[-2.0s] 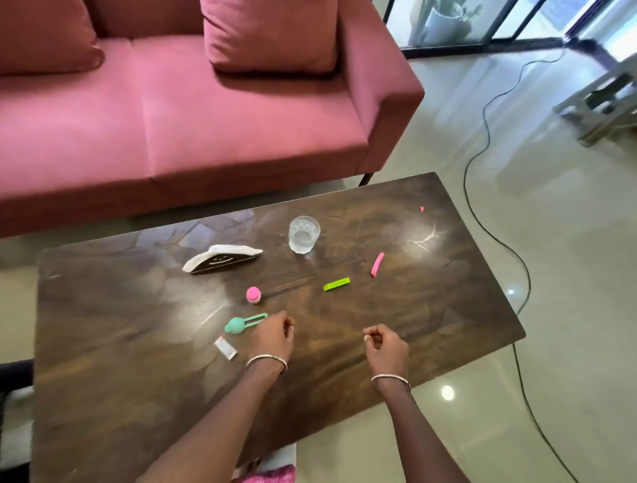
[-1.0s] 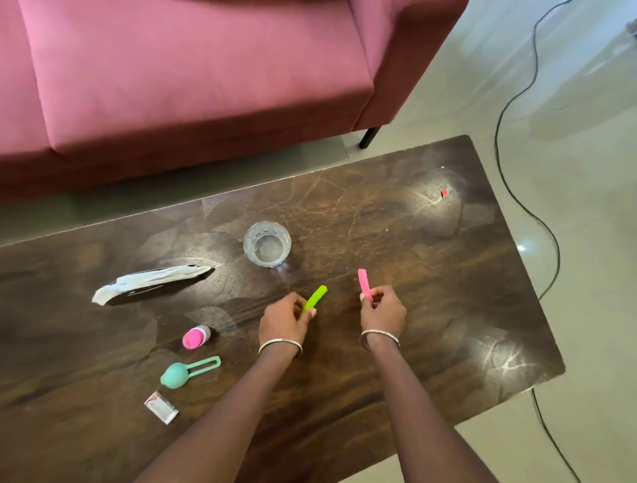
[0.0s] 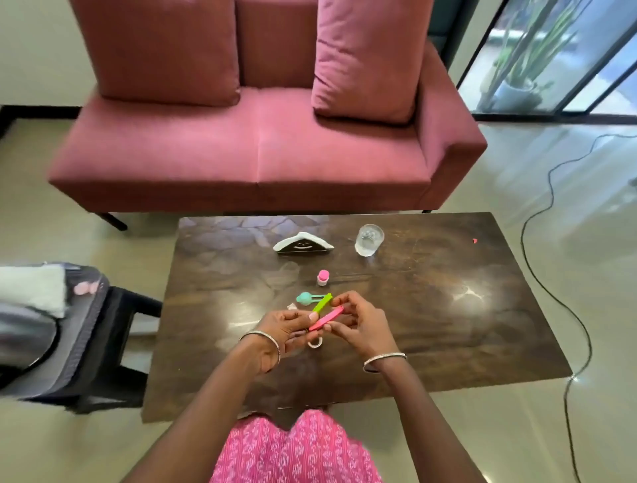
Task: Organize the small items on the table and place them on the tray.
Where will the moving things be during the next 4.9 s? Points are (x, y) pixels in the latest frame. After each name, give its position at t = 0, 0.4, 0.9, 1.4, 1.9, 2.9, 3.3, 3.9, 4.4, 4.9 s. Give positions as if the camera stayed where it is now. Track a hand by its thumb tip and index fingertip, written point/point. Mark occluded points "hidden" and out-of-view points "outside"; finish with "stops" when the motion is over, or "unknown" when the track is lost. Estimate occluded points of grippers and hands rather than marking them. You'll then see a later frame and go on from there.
lime green clip: (321, 304) (220, 332) (95, 349) (53, 313) (80, 305) (95, 308) stops
pink clip: (326, 318) (217, 347) (73, 364) (17, 317) (53, 303) (65, 306) (76, 306) (87, 306) stops
left hand: (317, 318)/(321, 318) (211, 355)/(220, 353) (66, 372)/(78, 367) outside/(1, 343) (21, 345)/(26, 338) (11, 336)/(21, 323) (66, 315)/(71, 307) (69, 313)/(77, 304) (126, 297)/(133, 294) (257, 306)/(260, 306)
right hand: (328, 328)/(335, 308) (227, 355)/(226, 316) (78, 372)/(68, 352) (21, 325)/(34, 314) (47, 309)/(66, 311) (63, 303)/(72, 308) (113, 302)/(105, 303) (119, 294)/(114, 295) (166, 291)/(162, 291) (297, 308)/(293, 307)

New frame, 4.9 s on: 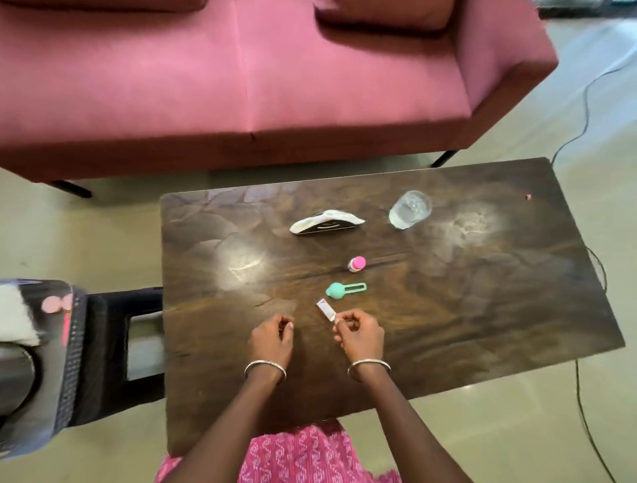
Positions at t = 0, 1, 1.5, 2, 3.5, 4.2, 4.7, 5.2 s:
small white rectangular packet: (326, 310) (329, 328) (329, 337) (272, 332) (51, 329) stops
mint green scoop with loop handle: (342, 290) (335, 293) (336, 294) (327, 304) (94, 331) (50, 349) (43, 362) (62, 363)
left hand: (290, 325)/(293, 323) (321, 318)/(313, 313) (320, 337)/(320, 325) (275, 342)/(267, 340) (48, 337)/(44, 340) (39, 357)/(43, 357) (36, 378)/(36, 372) (53, 381)/(59, 372)
right hand: (340, 324)/(336, 325) (344, 298)/(346, 289) (343, 303)/(347, 294) (332, 314)/(335, 312) (94, 342)/(91, 341) (52, 362)/(57, 349) (58, 370)/(60, 363) (108, 365)/(106, 363)

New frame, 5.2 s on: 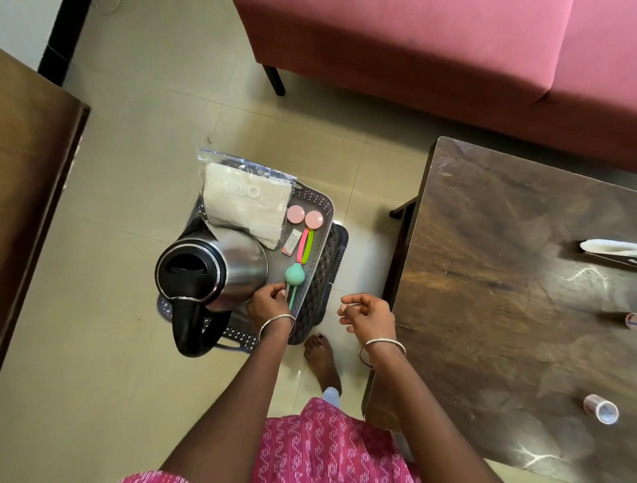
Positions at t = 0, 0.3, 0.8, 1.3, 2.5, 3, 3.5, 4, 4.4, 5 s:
small bottle with pink cap: (632, 321) (632, 321) (632, 321) (632, 321) (632, 344) (545, 367) (399, 342) (316, 285) (288, 262) (280, 261)
white tape roll: (601, 409) (601, 409) (601, 409) hidden (605, 402) (493, 366) (342, 348) (273, 315) (271, 300) (271, 293)
left hand: (283, 294)/(286, 287) (281, 299)/(287, 288) (401, 328)/(407, 319) (571, 386)/(582, 382) (609, 415)/(616, 404) (503, 389)/(500, 357) (356, 363)/(338, 341) (281, 323)/(268, 306) (262, 317)/(265, 301) (261, 303)/(265, 286)
right hand: (348, 308)/(344, 304) (353, 311)/(348, 306) (451, 349)/(450, 343) (616, 392)/(611, 383) (636, 357)/outside (559, 389)/(558, 365) (399, 363)/(397, 336) (304, 301)/(314, 284) (281, 272)/(287, 254) (275, 270)/(279, 252)

